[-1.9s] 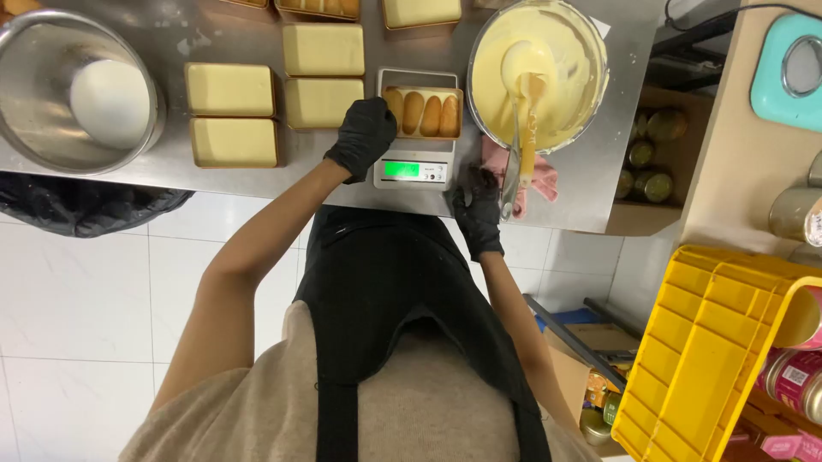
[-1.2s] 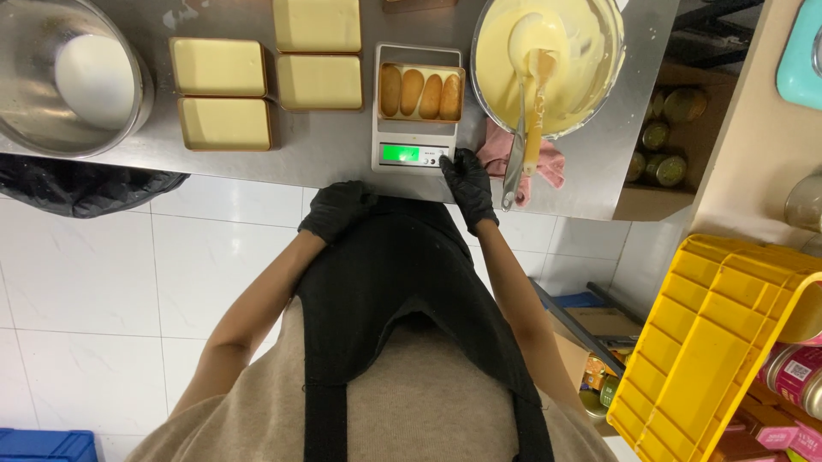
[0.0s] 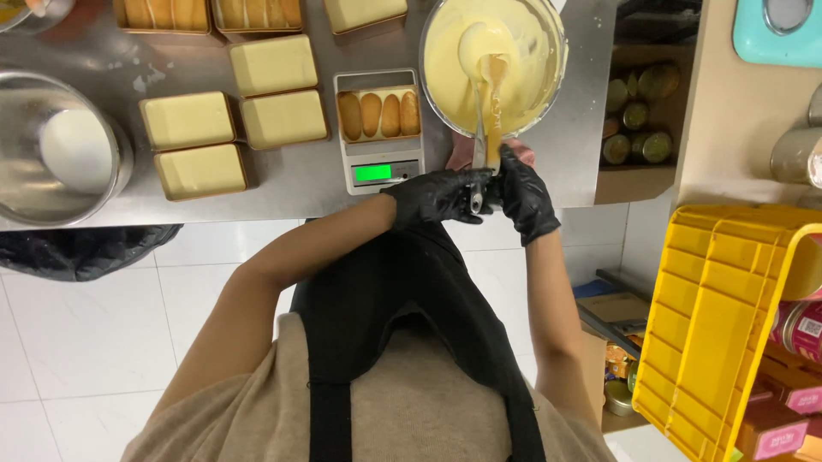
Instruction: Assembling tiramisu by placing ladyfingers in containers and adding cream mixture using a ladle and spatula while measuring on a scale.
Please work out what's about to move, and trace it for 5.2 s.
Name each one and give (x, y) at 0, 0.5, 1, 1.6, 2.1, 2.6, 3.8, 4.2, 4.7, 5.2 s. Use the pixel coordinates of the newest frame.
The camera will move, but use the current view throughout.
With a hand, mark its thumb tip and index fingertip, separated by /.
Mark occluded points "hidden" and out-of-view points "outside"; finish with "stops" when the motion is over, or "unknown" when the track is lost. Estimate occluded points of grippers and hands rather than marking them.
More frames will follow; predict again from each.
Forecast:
steel ladle: (479, 109) (459, 77) (458, 75) (464, 81) (461, 55) (458, 50) (356, 105) (337, 121) stops
yellow spatula: (495, 110) (525, 104) (556, 113) (572, 98) (550, 102) (525, 113) (488, 89) (437, 99) (442, 101) (451, 108)
left hand: (476, 178)/(496, 184) (434, 132)/(419, 134) (433, 124)/(416, 127) (408, 103)/(415, 141) (383, 75)/(392, 115) (404, 67)/(407, 107) (276, 180)/(295, 210) (283, 219)/(288, 227) stops
right hand: (511, 154)/(494, 159) (545, 131)/(524, 137) (567, 173)/(548, 167) (576, 171)/(577, 151) (567, 151)/(566, 131) (558, 183)/(562, 151) (547, 162)/(546, 134) (515, 148)/(498, 121) (513, 146)/(504, 121) (521, 153)/(511, 132)

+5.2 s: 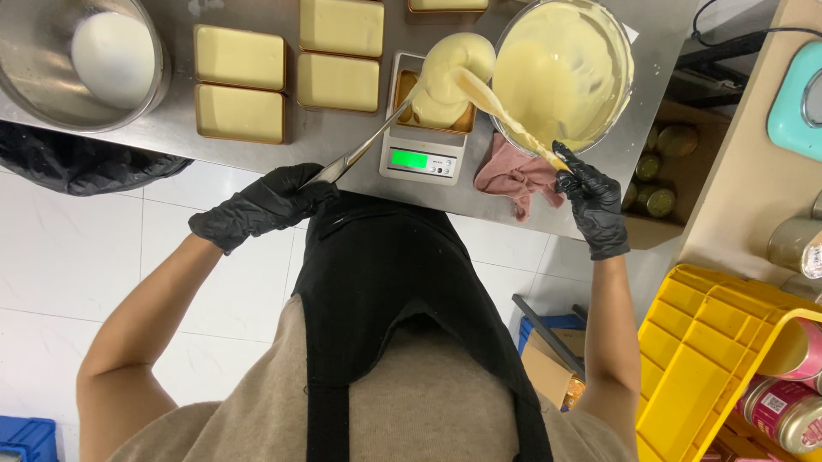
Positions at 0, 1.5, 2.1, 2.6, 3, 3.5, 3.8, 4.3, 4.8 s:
steel ladle: (403, 108) (395, 110) (402, 108) (488, 78) (523, 92) (540, 108) stops
yellow spatula: (511, 121) (518, 114) (511, 135) (526, 140) (582, 154) (553, 140) stops
pink cloth: (518, 175) (518, 175) (518, 175) (518, 175) (518, 175) (518, 175) (518, 164) (517, 160) (499, 156)
left hand: (330, 189)/(329, 197) (324, 198)/(323, 204) (311, 190)/(321, 196) (419, 150)/(418, 170) (521, 150)/(513, 165) (427, 144)/(449, 37) (419, 131)/(455, 48) (403, 125)/(457, 56) (435, 154)/(413, 58)
right hand: (566, 182)/(564, 160) (572, 180)/(576, 160) (542, 188)/(539, 170) (558, 208)/(555, 192) (597, 207)/(598, 187) (564, 209)/(579, 194) (495, 173)/(519, 152) (482, 177)/(506, 155) (468, 185)/(498, 162)

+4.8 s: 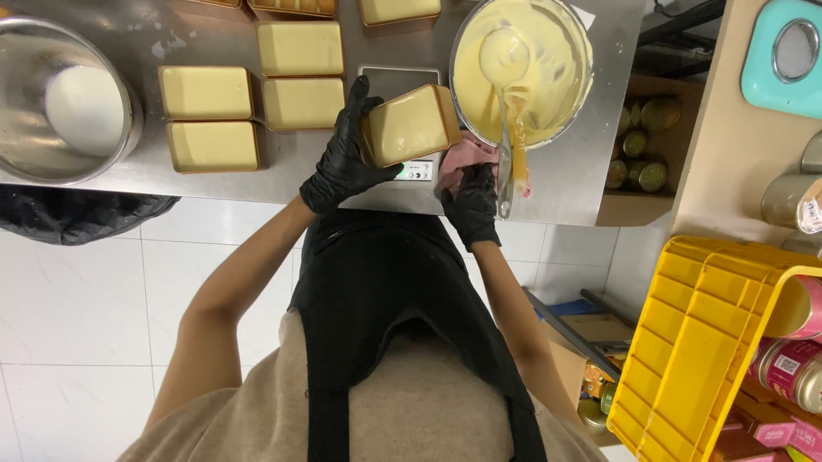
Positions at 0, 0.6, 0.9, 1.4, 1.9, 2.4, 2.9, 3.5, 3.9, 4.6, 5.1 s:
gold rectangular tin with ladyfingers: (410, 124) (411, 141) (407, 148) (314, 194) (298, 191) (293, 186) (300, 183) (300, 186) (279, 176) (169, 39) (178, 52)
pink cloth: (473, 159) (476, 159) (476, 160) (463, 156) (459, 157) (455, 158) (455, 157) (453, 159) (454, 161) stops
left hand: (399, 169)/(361, 81) (401, 185)/(363, 92) (401, 193)/(367, 98) (315, 227)/(289, 158) (308, 220)/(280, 161) (304, 216)/(270, 157) (313, 214)/(264, 152) (313, 216)/(298, 148) (295, 206)/(282, 128) (185, 74)/outside (186, 89)/outside

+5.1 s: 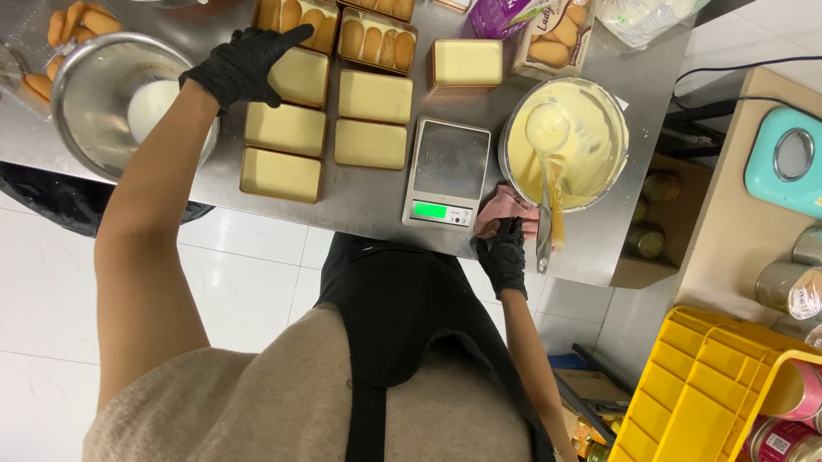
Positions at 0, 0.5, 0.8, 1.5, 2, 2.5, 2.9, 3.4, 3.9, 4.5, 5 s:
gold rectangular tin with ladyfingers: (299, 21) (304, 22) (300, 19) (440, 114) (468, 167) (521, 168) stops
steel ladle: (545, 175) (545, 175) (545, 175) (545, 175) (545, 175) (537, 165) (520, 145) (520, 120) (527, 139) stops
yellow spatula: (556, 201) (556, 201) (556, 201) (556, 201) (556, 201) (551, 191) (550, 184) (574, 188) (578, 189) (529, 149) (518, 151)
pink cloth: (506, 210) (511, 210) (514, 212) (516, 211) (510, 213) (569, 216) stops
left hand: (274, 104)/(308, 30) (275, 19)/outside (257, 14)/(252, 13) (383, 112)/(381, 112) (422, 167)/(417, 167) (529, 215)/(533, 224) (500, 187)/(501, 180) (473, 166)/(472, 160) (495, 133)/(482, 153) (491, 138)/(484, 158) (488, 149)/(468, 161)
right hand: (476, 241)/(506, 216) (476, 240)/(509, 216) (478, 241)/(509, 217) (473, 239)/(504, 215) (490, 233)/(513, 214) (570, 222)/(553, 209) (552, 201)/(538, 202) (572, 218)/(555, 221) (455, 216)/(465, 202) (489, 203)/(476, 197) (514, 148)/(492, 161)

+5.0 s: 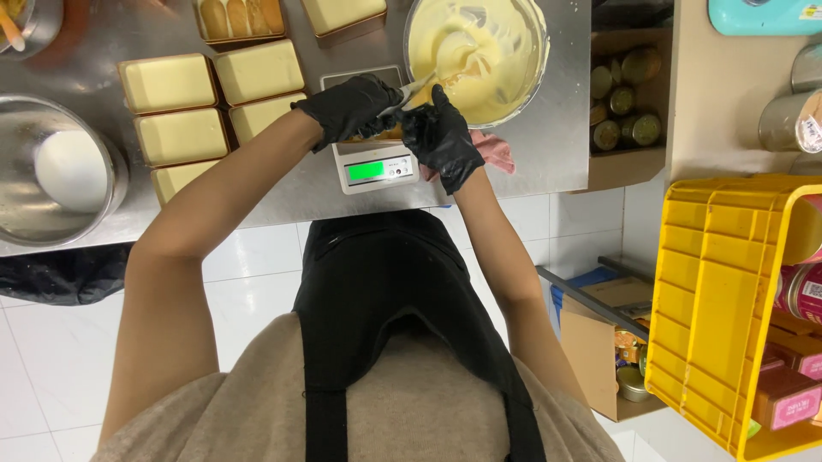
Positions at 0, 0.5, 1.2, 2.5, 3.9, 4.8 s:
steel ladle: (430, 77) (435, 52) (460, 72) (446, 45) (325, 128) (329, 132)
yellow spatula: (443, 87) (503, 111) (570, 95) (555, 144) (429, 91) (431, 97)
left hand: (398, 98)/(384, 119) (408, 120)/(398, 119) (392, 96)/(393, 128) (378, 69)/(391, 102) (278, 230)/(279, 210) (282, 237)/(281, 207)
right hand: (437, 86)/(419, 108) (512, 161)/(490, 158) (570, 171)/(567, 155) (602, 218)/(601, 176) (506, 122)/(483, 92) (503, 125)/(484, 97)

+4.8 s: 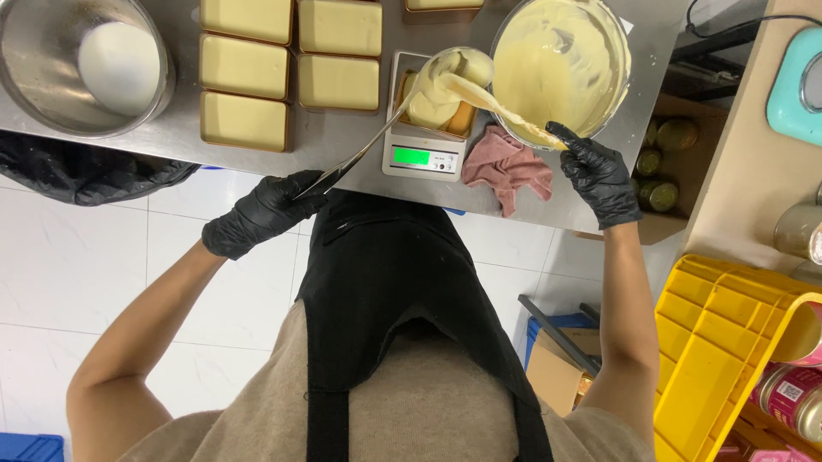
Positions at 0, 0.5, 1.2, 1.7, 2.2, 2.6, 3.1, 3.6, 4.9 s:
steel ladle: (396, 115) (400, 114) (403, 117) (403, 119) (408, 120) (404, 117) (399, 115) (419, 111) (550, 113)
yellow spatula: (498, 109) (515, 117) (497, 130) (496, 123) (500, 132) (508, 122) (497, 138) (513, 140) (568, 141)
left hand: (318, 206)/(326, 175) (331, 203)/(335, 188) (325, 209)/(329, 178) (319, 207)/(318, 177) (322, 211)/(323, 179) (319, 212)/(321, 182) (316, 209)/(315, 179) (329, 213)/(340, 191) (418, 137)/(460, 43)
right hand: (565, 159)/(557, 127) (579, 172)/(574, 147) (567, 187)/(557, 153) (582, 163)/(557, 128) (584, 186)/(562, 148) (571, 193)/(566, 154) (560, 193)/(555, 194) (556, 193)/(552, 166) (551, 217)/(562, 200)

